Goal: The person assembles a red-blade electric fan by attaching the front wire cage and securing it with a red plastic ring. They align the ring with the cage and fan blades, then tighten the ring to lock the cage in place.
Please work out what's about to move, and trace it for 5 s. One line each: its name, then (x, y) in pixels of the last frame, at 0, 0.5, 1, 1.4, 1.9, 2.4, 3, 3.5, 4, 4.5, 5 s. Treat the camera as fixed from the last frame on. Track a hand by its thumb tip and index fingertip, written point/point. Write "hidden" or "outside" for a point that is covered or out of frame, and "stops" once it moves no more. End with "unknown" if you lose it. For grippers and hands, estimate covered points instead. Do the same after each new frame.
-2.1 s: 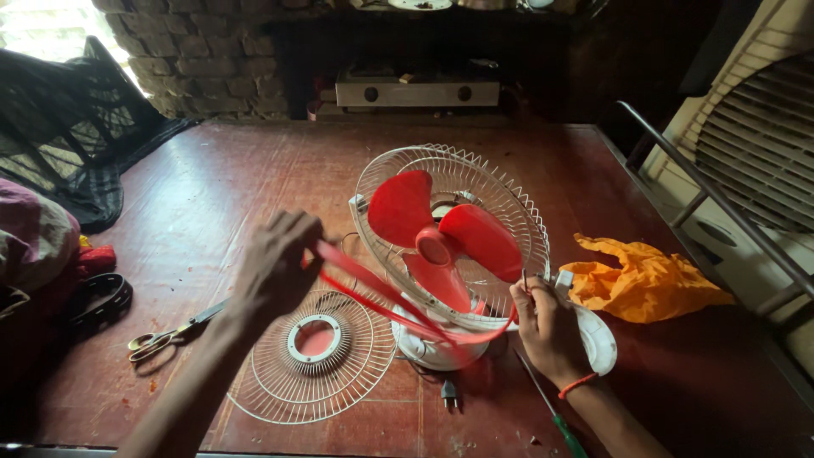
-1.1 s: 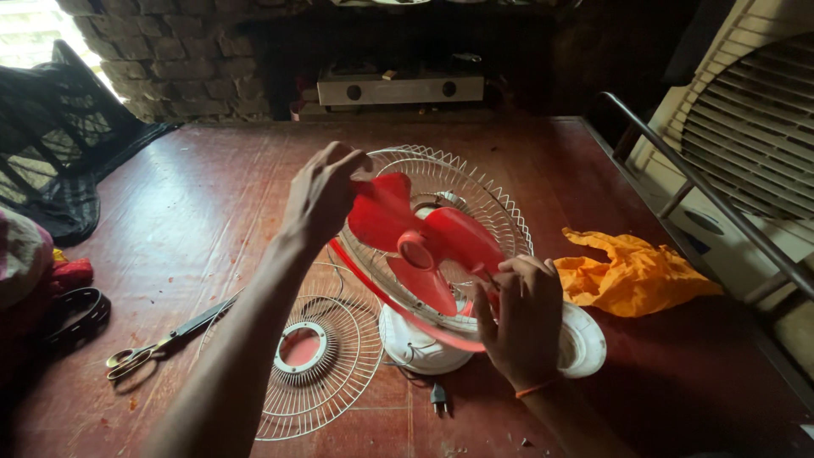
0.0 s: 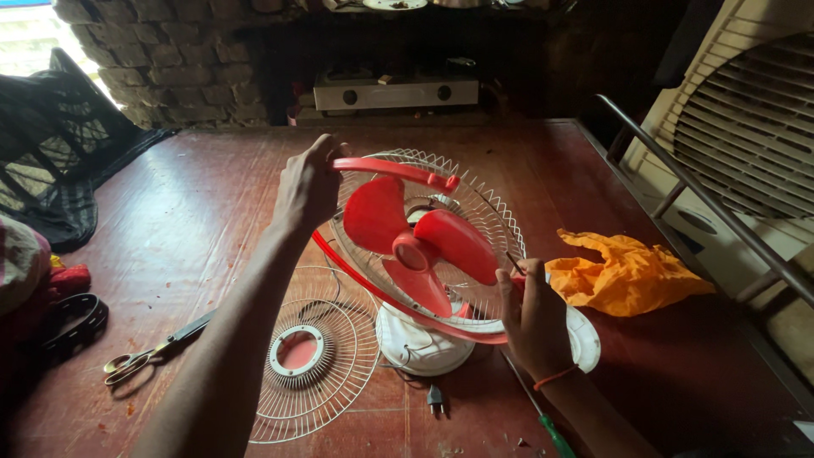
red plastic ring: (417, 251) (418, 248) (418, 247) (418, 246) (421, 239) (426, 236) (423, 233) (427, 226) (433, 219) (429, 231) (429, 235)
left hand: (340, 153)/(340, 151) (341, 149)/(341, 148) (336, 157)/(337, 145) (334, 159)/(338, 144) (339, 147)/(342, 137) (342, 140)/(337, 142) (348, 127)/(344, 136) (376, 114)/(373, 123) (389, 104)/(391, 112) (377, 124)/(373, 133) (356, 138)/(364, 133)
right hand: (503, 276)/(518, 268) (503, 272)/(518, 267) (504, 272)/(521, 265) (505, 269)/(520, 266) (509, 263)/(525, 262) (517, 267)/(536, 261) (515, 250)/(523, 237) (502, 242)/(515, 220) stops

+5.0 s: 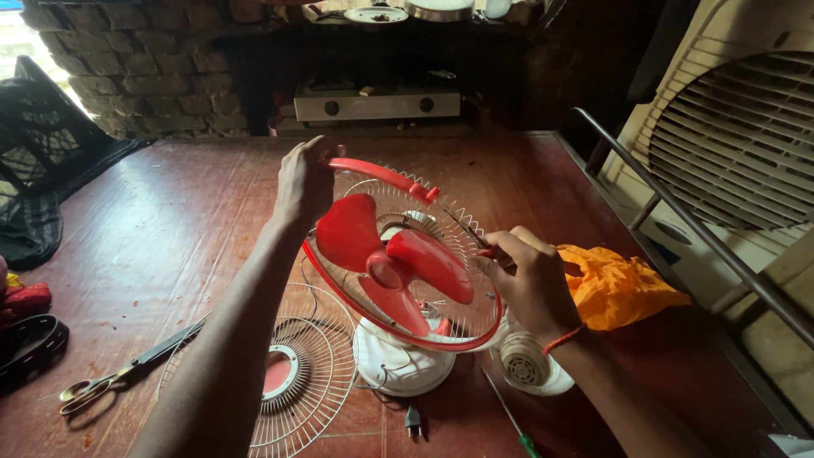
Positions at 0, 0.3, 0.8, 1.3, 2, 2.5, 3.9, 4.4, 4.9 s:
left hand: (329, 155)/(337, 150) (331, 150)/(335, 149) (329, 151)/(332, 148) (329, 150)/(334, 151) (329, 148)/(337, 142) (332, 142)/(341, 135) (359, 149)/(361, 147) (408, 195)/(403, 167) (418, 200)/(421, 181)

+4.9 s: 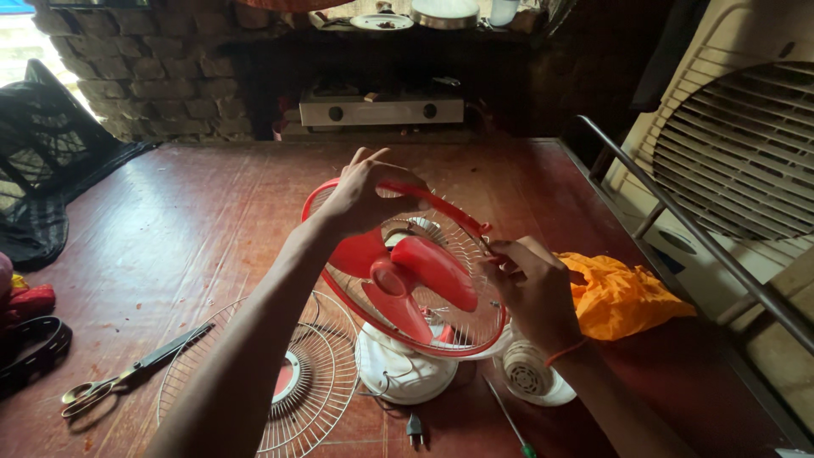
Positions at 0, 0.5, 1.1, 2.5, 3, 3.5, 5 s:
left hand: (423, 209)/(426, 190) (452, 235)/(466, 216) (459, 228)/(468, 215) (469, 235)/(476, 225) (470, 233)/(476, 226) (469, 236)/(478, 229) (472, 242)/(479, 219)
right hand: (480, 264)/(492, 249) (481, 265)/(488, 247) (484, 264)/(494, 248) (486, 258)/(498, 248) (487, 254)/(495, 246) (475, 251)/(494, 245) (482, 257)/(481, 235)

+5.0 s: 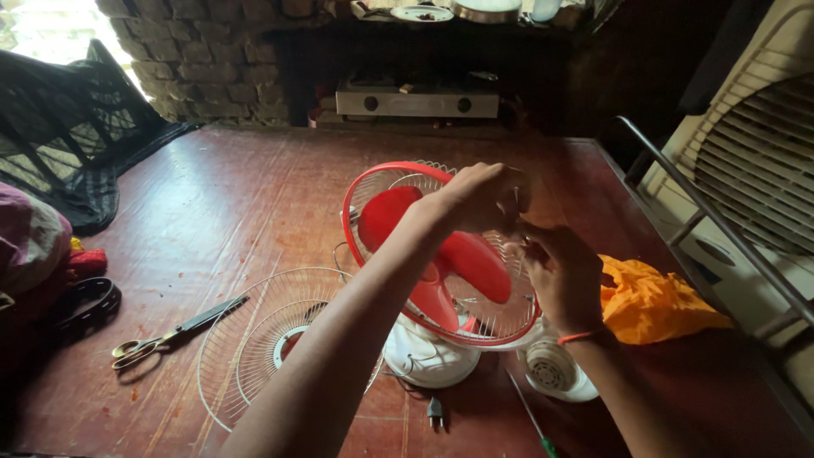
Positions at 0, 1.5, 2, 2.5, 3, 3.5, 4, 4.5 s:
left hand: (510, 231)/(519, 208) (345, 234)/(345, 235) (343, 239)/(342, 238) (356, 264)/(355, 262) (374, 291)/(375, 290) (389, 309)/(392, 306) (410, 321)/(412, 321) (496, 350)/(499, 349)
right hand: (520, 246)/(522, 224) (508, 250)/(519, 227) stops

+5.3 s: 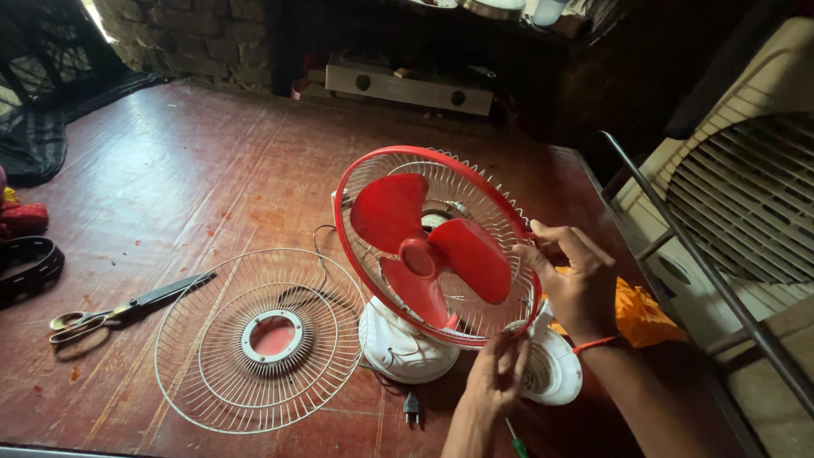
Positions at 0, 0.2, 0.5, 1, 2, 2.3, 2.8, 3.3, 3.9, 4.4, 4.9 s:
red plastic ring: (438, 246) (439, 247) (441, 245) (450, 243) (456, 239) (446, 241) (450, 243) (452, 242) stops
red-blade table fan: (427, 260) (427, 260) (427, 260) (427, 260) (443, 255) (436, 255) (440, 261) (442, 260) (448, 262) stops
left hand: (504, 333)/(511, 332) (516, 325)/(521, 326) (518, 321)/(520, 322) (512, 323)/(505, 321) (457, 189)/(464, 141) (436, 165)/(449, 151) (466, 177)/(466, 161) (473, 205)/(465, 145) (473, 210)/(459, 145) (463, 213)/(448, 152) (461, 217)/(447, 151)
right hand: (518, 248)/(538, 233) (517, 247)/(536, 231) (519, 247)/(537, 226) (526, 247)/(537, 222) (563, 237)/(539, 214) (554, 226)/(543, 212) (566, 208)/(557, 188) (569, 207)/(564, 190) (571, 212)/(566, 199) stops

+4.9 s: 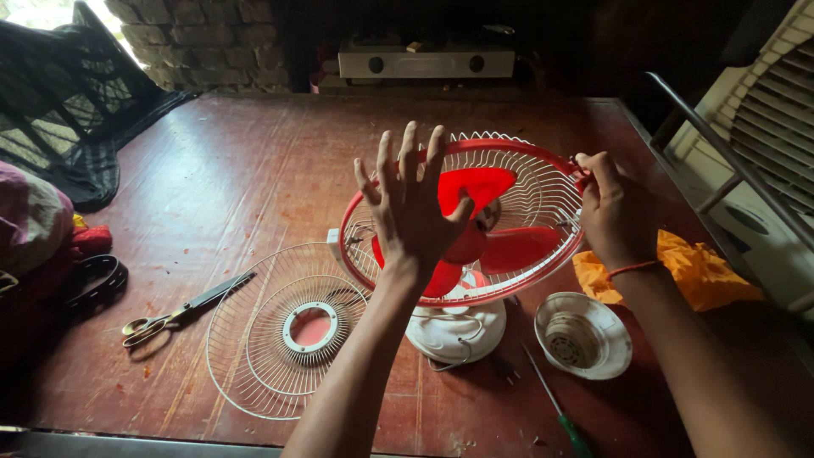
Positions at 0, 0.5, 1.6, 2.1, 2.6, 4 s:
left hand: (463, 196)/(437, 129) (458, 205)/(428, 135) (452, 203)/(423, 139) (453, 205)/(425, 140) (462, 209)/(425, 134) (497, 257)/(459, 161)

